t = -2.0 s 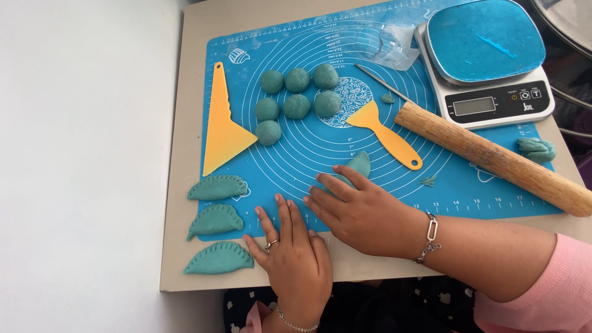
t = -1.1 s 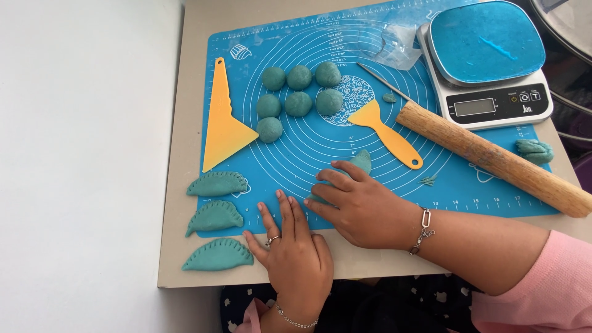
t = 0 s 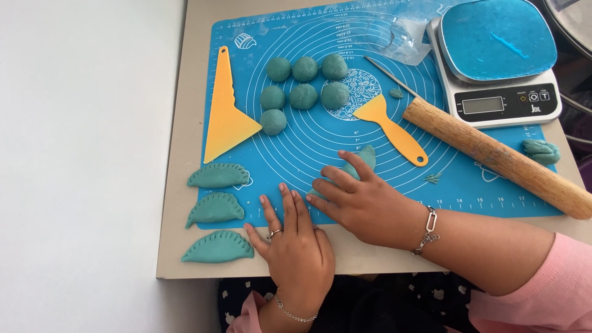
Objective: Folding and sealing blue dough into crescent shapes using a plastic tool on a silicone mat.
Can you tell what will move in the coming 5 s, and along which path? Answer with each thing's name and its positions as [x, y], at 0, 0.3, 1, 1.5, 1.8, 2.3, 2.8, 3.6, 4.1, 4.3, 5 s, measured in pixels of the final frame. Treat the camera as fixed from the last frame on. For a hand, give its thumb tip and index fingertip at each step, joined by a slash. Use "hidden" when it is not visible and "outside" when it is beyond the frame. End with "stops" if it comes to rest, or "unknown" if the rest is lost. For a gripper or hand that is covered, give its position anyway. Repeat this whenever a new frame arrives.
left hand: [314, 224]/[296, 192] [318, 221]/[308, 192] [322, 219]/[308, 200] [322, 218]/[307, 194] [327, 223]/[313, 197] [332, 222]/[313, 194] stops
right hand: [333, 214]/[309, 198] [341, 195]/[322, 193] [333, 201]/[320, 195] [325, 207]/[310, 199] [338, 201]/[311, 197] [329, 213]/[317, 198] [337, 202]/[324, 195] [342, 202]/[321, 197] stops

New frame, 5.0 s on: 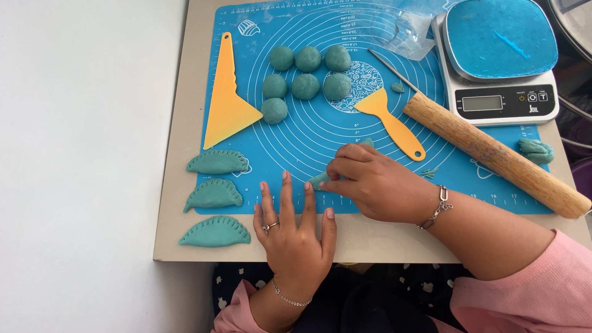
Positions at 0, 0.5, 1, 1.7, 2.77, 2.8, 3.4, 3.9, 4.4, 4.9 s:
left hand: [329, 210]/[311, 186] [328, 211]/[313, 189] [332, 211]/[314, 190] [330, 210]/[317, 192] [336, 212]/[323, 193] [336, 212]/[323, 193] [338, 212]/[325, 197] [341, 213]/[327, 195] [330, 211]/[318, 195] [325, 212]/[319, 193]
right hand: [341, 191]/[321, 186] [341, 191]/[322, 186] [342, 188]/[323, 183] [341, 190]/[323, 184] [341, 190]/[324, 185] [342, 190]/[324, 184] [342, 191]/[325, 184] [342, 192]/[326, 186] [353, 216]/[334, 194] [336, 237]/[322, 197]

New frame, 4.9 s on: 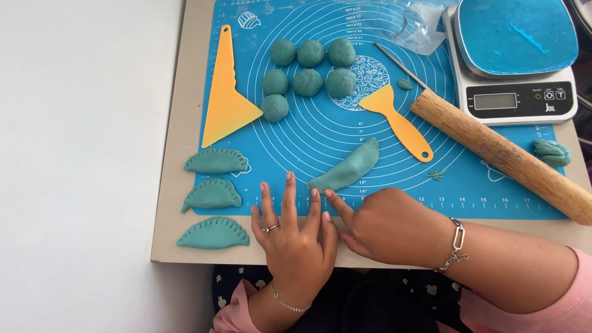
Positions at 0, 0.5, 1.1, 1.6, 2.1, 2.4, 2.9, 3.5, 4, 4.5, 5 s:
left hand: [326, 215]/[321, 194] [329, 215]/[321, 194] [330, 212]/[321, 194] [333, 213]/[323, 192] [333, 213]/[323, 194] [334, 213]/[324, 193] [335, 214]/[329, 192] [332, 213]/[319, 193] [335, 214]/[313, 187] [338, 215]/[313, 184] [343, 216]/[325, 191]
right hand: [338, 239]/[324, 198] [342, 234]/[323, 197] [340, 232]/[327, 197] [340, 231]/[328, 197] stops

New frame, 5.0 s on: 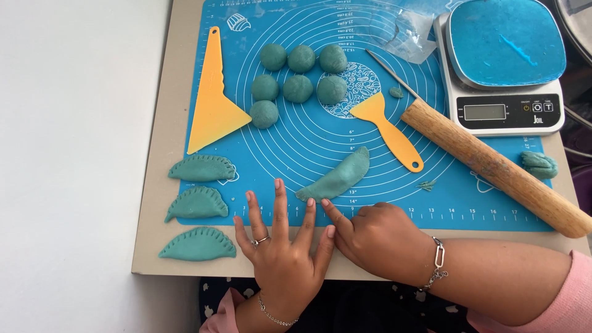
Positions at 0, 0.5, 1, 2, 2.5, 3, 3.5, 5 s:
left hand: [333, 227]/[315, 201] [334, 228]/[319, 202] [332, 227]/[319, 201] [335, 228]/[323, 200] [339, 234]/[328, 197] stops
right hand: [332, 237]/[322, 203] [335, 237]/[323, 204] [337, 236]/[328, 202] [337, 236]/[333, 203] [340, 235]/[334, 201] [347, 235]/[336, 200] [344, 232]/[339, 198] [348, 226]/[343, 194]

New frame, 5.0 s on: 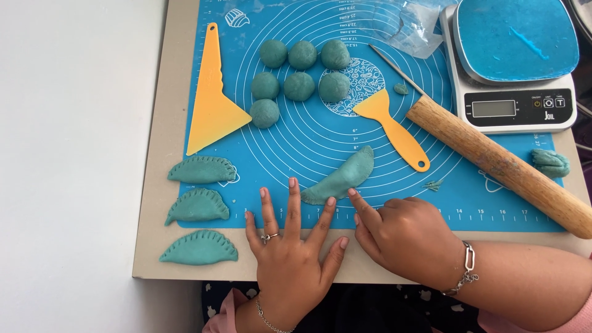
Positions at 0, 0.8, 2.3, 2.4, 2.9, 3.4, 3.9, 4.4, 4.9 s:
right hand: [354, 226]/[347, 194] [354, 225]/[349, 194] [362, 216]/[360, 186] [358, 220]/[354, 188] [363, 216]/[360, 186] [358, 223]/[352, 192] stops

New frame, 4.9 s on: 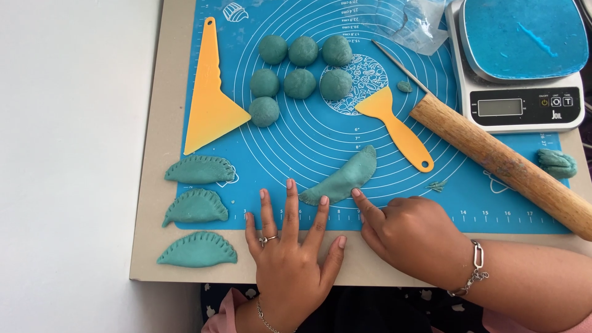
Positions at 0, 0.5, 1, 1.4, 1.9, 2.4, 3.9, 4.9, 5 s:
right hand: [362, 228]/[353, 193] [365, 223]/[358, 189] [367, 218]/[362, 185] [374, 210]/[369, 183] [378, 204]/[374, 178] [380, 201]/[377, 177] [383, 191]/[382, 164] [399, 176]/[381, 158] [396, 177]/[377, 159]

